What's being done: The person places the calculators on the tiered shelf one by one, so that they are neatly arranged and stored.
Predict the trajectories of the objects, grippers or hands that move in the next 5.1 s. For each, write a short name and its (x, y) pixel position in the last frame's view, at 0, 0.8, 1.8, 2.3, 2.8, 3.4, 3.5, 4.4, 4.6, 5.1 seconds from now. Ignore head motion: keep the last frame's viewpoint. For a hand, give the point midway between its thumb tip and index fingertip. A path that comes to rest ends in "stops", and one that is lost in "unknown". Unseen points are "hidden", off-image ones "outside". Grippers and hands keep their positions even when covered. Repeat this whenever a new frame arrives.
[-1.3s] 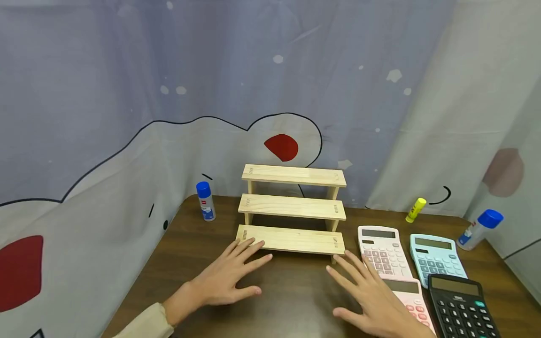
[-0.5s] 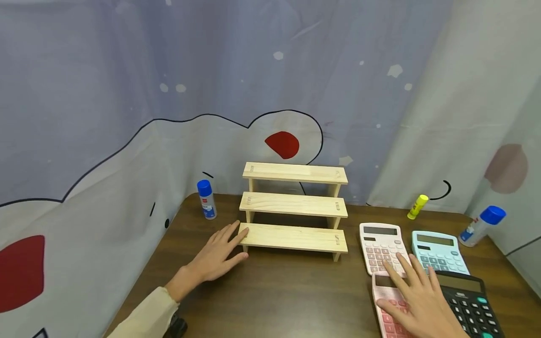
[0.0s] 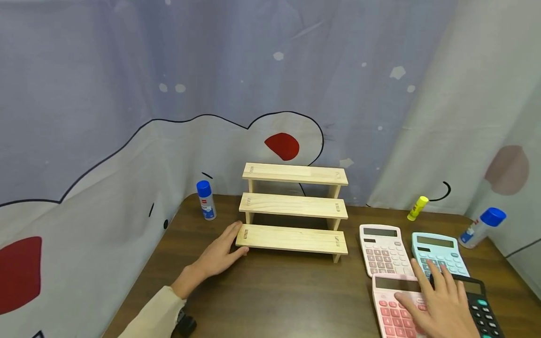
black calculator: (467, 311) (467, 311) (465, 309) (465, 308) (464, 307) (460, 292) (458, 287) (423, 244) (414, 233) (391, 206)
right hand: (398, 273) (451, 284) (449, 309) unknown

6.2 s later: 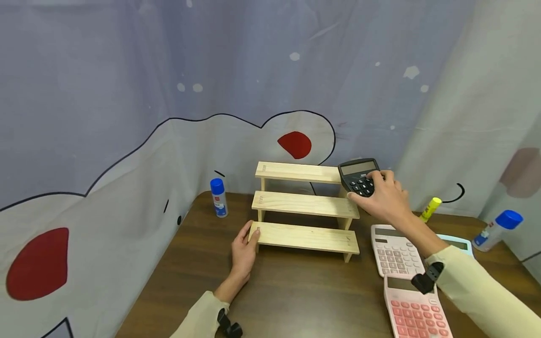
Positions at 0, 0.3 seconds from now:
black calculator: (363, 181) (352, 169)
right hand: (355, 185) (343, 174)

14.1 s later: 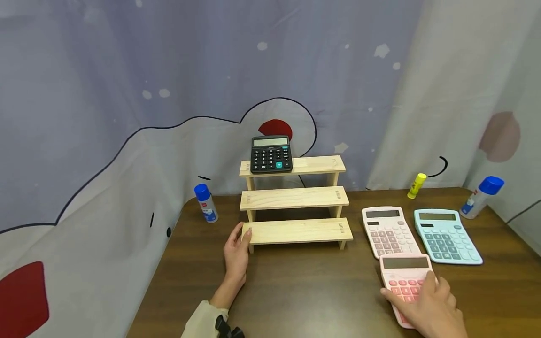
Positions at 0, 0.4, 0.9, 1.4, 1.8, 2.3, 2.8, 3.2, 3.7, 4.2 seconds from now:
pink calculator with bright pink keys: (413, 288) (412, 289) (413, 289) (410, 289) (406, 280) (401, 265) (386, 248) (377, 238) (365, 215) (351, 189)
right hand: (402, 281) (401, 290) (402, 290) (400, 288) (398, 280) (394, 264) (376, 248) (367, 238) (358, 215) (344, 191)

